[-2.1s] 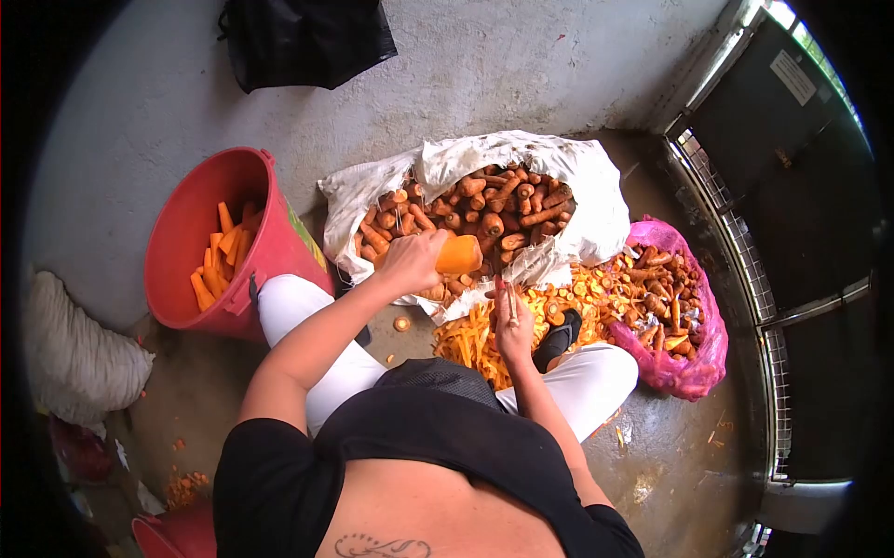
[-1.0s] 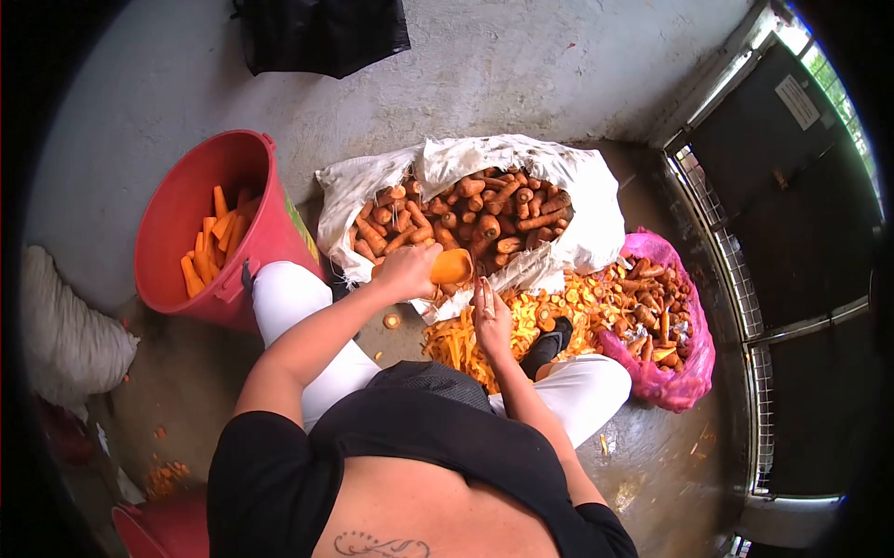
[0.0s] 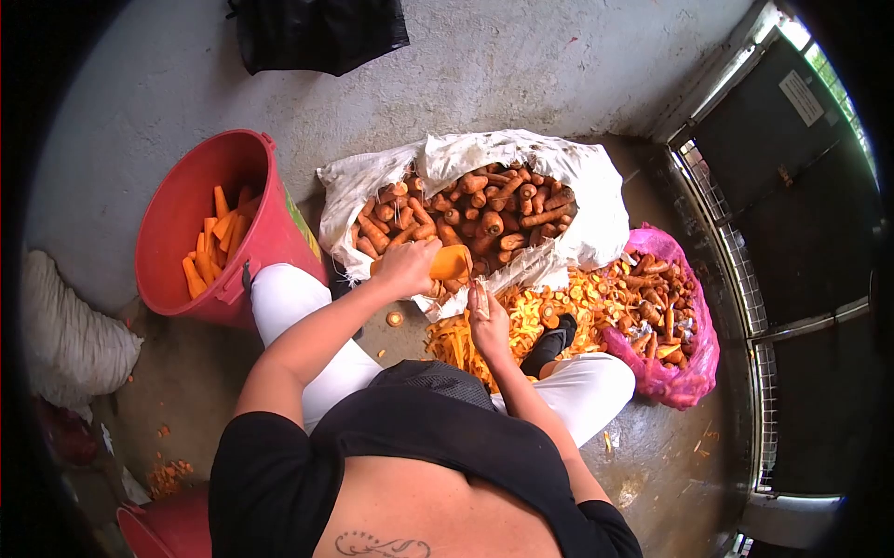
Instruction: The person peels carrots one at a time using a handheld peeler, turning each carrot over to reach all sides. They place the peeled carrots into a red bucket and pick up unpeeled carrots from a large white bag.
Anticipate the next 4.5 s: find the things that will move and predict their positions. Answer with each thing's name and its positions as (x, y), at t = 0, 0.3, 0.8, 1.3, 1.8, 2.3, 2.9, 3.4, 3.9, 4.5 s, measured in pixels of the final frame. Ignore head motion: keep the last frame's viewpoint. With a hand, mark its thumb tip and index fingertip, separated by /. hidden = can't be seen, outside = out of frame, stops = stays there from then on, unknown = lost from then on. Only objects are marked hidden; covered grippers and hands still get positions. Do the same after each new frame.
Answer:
large peeled carrot: (441, 264) (441, 264) (435, 262) (427, 257) (424, 262) (426, 269) (432, 272) (433, 275) (433, 280) (436, 282)
red-handled knife: (472, 285) (472, 284) (466, 274) (458, 275) (455, 278) (455, 282) (456, 286) (461, 286) (462, 287) (471, 289)
left hand: (423, 274)/(432, 251) (422, 272)/(429, 255) (421, 268)/(425, 253) (411, 266)/(418, 246) (411, 272)/(420, 247) (416, 279)/(424, 252) (424, 285)/(426, 263) (428, 293)/(428, 268) (432, 300)/(435, 278) (430, 303)/(443, 292)
right hand: (472, 293)/(474, 296) (473, 292)/(474, 296) (466, 293)/(471, 282) (455, 282)/(458, 290) (449, 290)/(453, 293) (454, 291)/(454, 300) (455, 292)/(458, 300) (460, 295)/(463, 297) (463, 297)/(466, 300) (472, 295)/(475, 301)

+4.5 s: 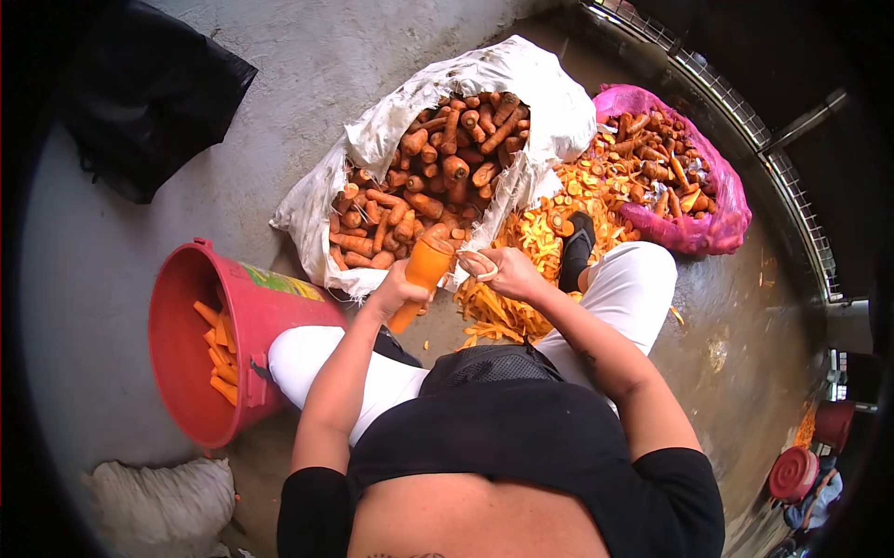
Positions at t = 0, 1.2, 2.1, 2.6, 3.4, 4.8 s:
large peeled carrot: (423, 272) (414, 235) (411, 231) (413, 230) (417, 237) (440, 264)
red-handled knife: (462, 257) (457, 229) (442, 233) (445, 235) (462, 225) (462, 222)
left hand: (428, 296)/(436, 276) (415, 249)/(397, 221) (413, 244)/(398, 217) (416, 246)/(400, 217) (425, 256)/(412, 226) (447, 283)/(438, 245)
right hand: (466, 264)/(473, 264) (456, 239)/(455, 239) (447, 246)/(446, 244) (453, 245)/(453, 245) (469, 237)/(475, 235) (467, 229)/(476, 228)

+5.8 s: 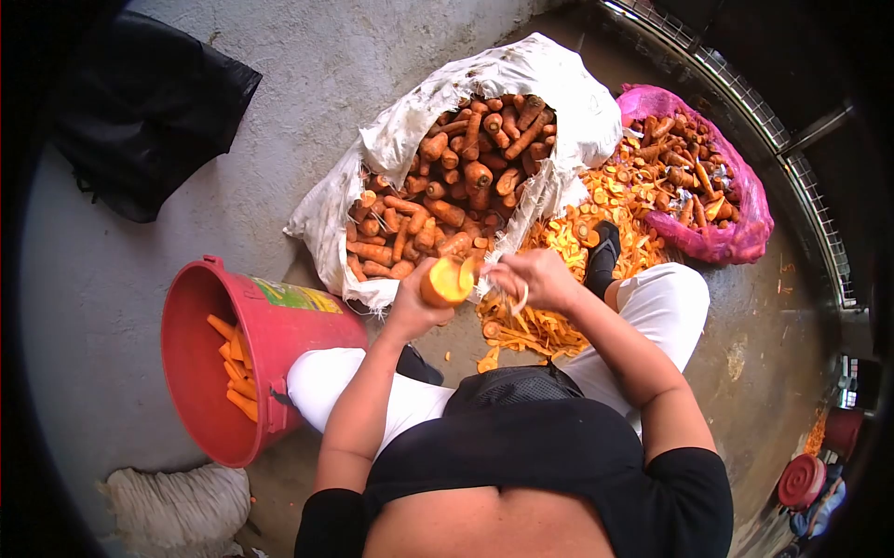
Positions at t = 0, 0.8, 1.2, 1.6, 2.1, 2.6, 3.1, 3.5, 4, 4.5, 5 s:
large peeled carrot: (446, 285) (442, 281) (436, 271) (438, 273) (430, 280) (432, 287) (426, 288) (440, 291) (442, 287) (432, 294) (434, 296)
red-handled knife: (485, 272) (483, 234) (468, 266) (471, 263) (497, 231) (470, 265) (516, 230) (484, 256) (487, 224) (478, 281) (473, 288)
left hand: (460, 310)/(455, 267) (427, 256)/(456, 260) (456, 287)/(451, 260) (456, 292)/(453, 262) (443, 289)/(451, 272) (448, 303)/(452, 271) (429, 280)/(445, 275) (434, 252)/(446, 262) (470, 298)/(446, 274) (443, 316)/(442, 285) (444, 316)/(451, 282)
right hand: (494, 281)/(509, 275) (488, 250)/(491, 242) (481, 282)/(483, 266) (482, 277)/(489, 275) (501, 237)/(498, 236) (481, 273)/(484, 271) (515, 228)/(529, 249) (471, 267)/(477, 247) (480, 224)/(481, 233) (484, 293)/(485, 284) (484, 295)/(486, 288)

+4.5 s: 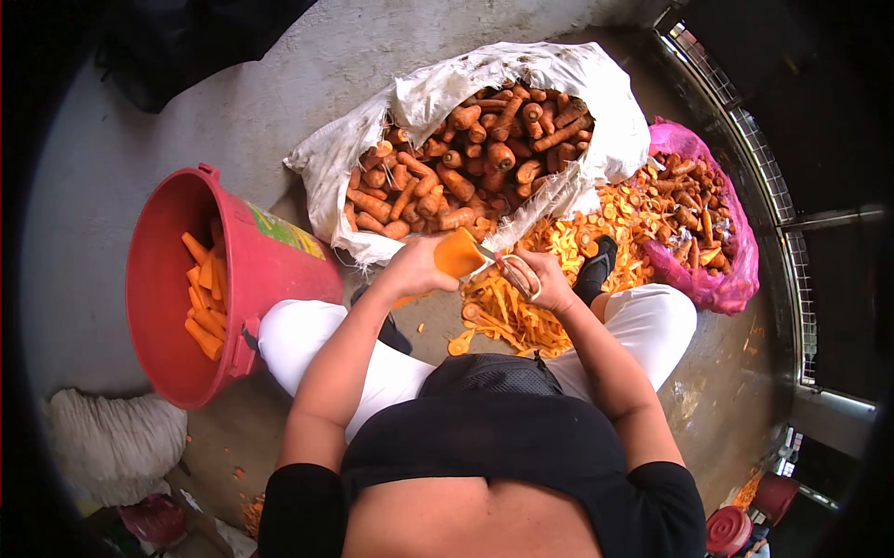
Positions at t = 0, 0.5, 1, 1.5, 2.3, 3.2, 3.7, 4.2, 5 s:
large peeled carrot: (447, 261) (443, 266) (444, 256) (446, 237) (449, 240) (443, 239) (432, 238) (435, 234) (446, 237)
red-handled knife: (496, 259) (490, 265) (527, 240) (487, 256) (494, 244) (517, 233) (504, 253) stops
left hand: (455, 286)/(457, 254) (455, 286)/(467, 254) (448, 278)/(444, 245) (453, 260)/(446, 224) (458, 262)/(450, 227) (424, 216)/(455, 220) (375, 211)/(414, 217) (368, 218)/(416, 219) (392, 219)/(423, 222)
right hand: (501, 273)/(502, 265) (500, 276)/(503, 268) (523, 241)/(535, 255) (494, 270)/(501, 267) (496, 252)/(493, 241) (512, 239)/(515, 254) (495, 260)/(503, 276) (495, 260)/(498, 276) (497, 259)/(498, 269)

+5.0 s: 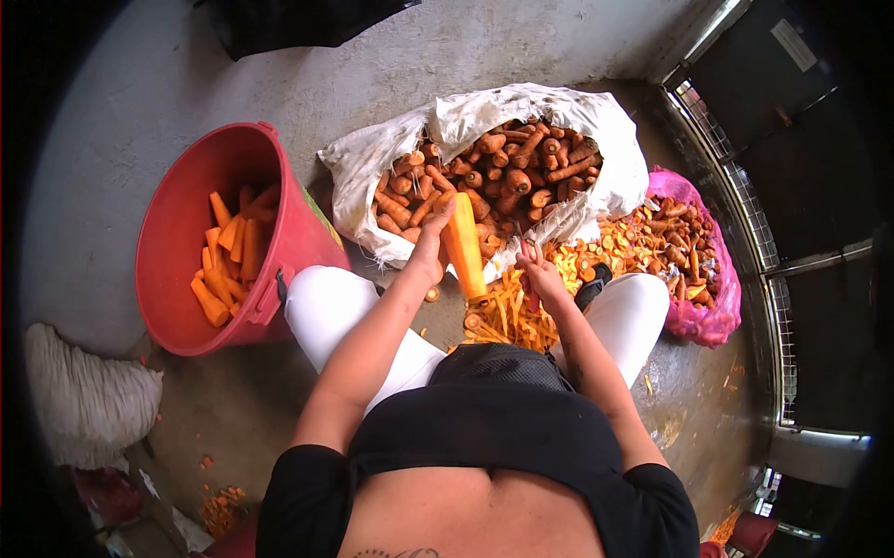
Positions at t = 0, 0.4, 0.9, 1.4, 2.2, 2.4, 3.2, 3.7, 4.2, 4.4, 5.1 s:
large peeled carrot: (464, 244) (452, 244) (138, 175) (213, 265) stops
red-handled knife: (527, 255) (525, 257) (528, 248) (511, 244) (524, 204) (531, 187) (573, 178) (581, 185) (509, 199) (549, 172) (514, 173)
large split unpeeled carrot: hidden hidden hidden hidden hidden hidden (581, 164) (571, 166) (482, 152) (469, 147) (499, 161)
left hand: (448, 197)/(466, 210) (427, 192)/(463, 206) (175, 130)/(134, 147) (433, 204)/(423, 183) (453, 199)/(442, 186) (459, 203)/(448, 191) (472, 202)/(464, 188) (478, 196)/(466, 188) (469, 144)/(494, 157) (455, 136)/(480, 152) (482, 154)/(508, 175)
right hand: (519, 256)/(517, 267) (516, 254)/(514, 268) (521, 249)/(517, 263) (504, 245)/(511, 257) (516, 208)/(520, 205) (529, 183)/(539, 186) (563, 179)/(565, 177) (570, 181)/(572, 180) (493, 196)/(493, 188) (531, 177)/(532, 174) (524, 180)/(520, 174)

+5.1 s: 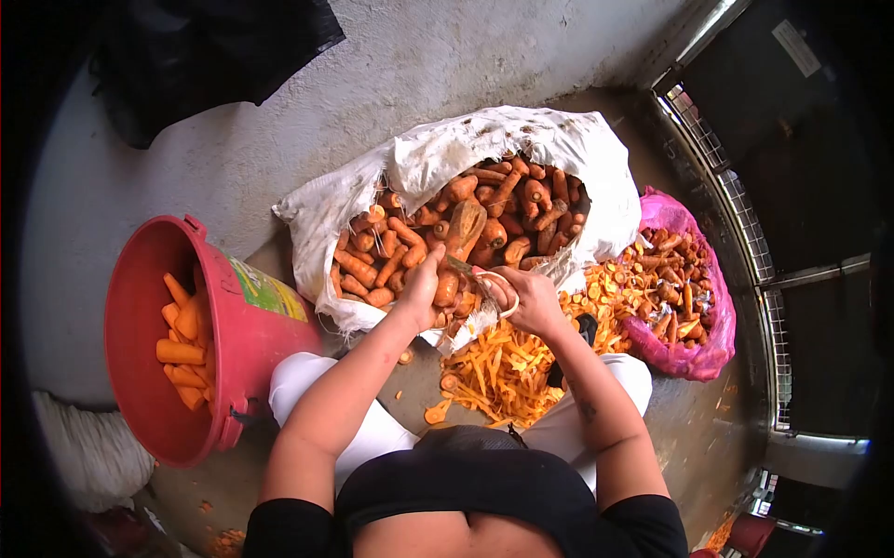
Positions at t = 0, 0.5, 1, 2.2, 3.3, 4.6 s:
red-handled knife: (475, 273) (475, 273) (492, 275) (552, 246) (478, 299) (513, 274)
large split unpeeled carrot: (458, 251) (462, 263) (461, 276) (453, 320) (464, 288) (470, 268)
left hand: (437, 244)/(470, 268) (446, 256)/(471, 270) (445, 262)/(463, 285) (451, 332)/(456, 331) (462, 312)/(464, 305) (469, 304)/(468, 272)
right hand: (488, 285)/(484, 272) (486, 285)/(487, 273) (492, 283)/(500, 277) (553, 261)/(561, 261) (489, 314)/(496, 303) (495, 269)/(501, 275)

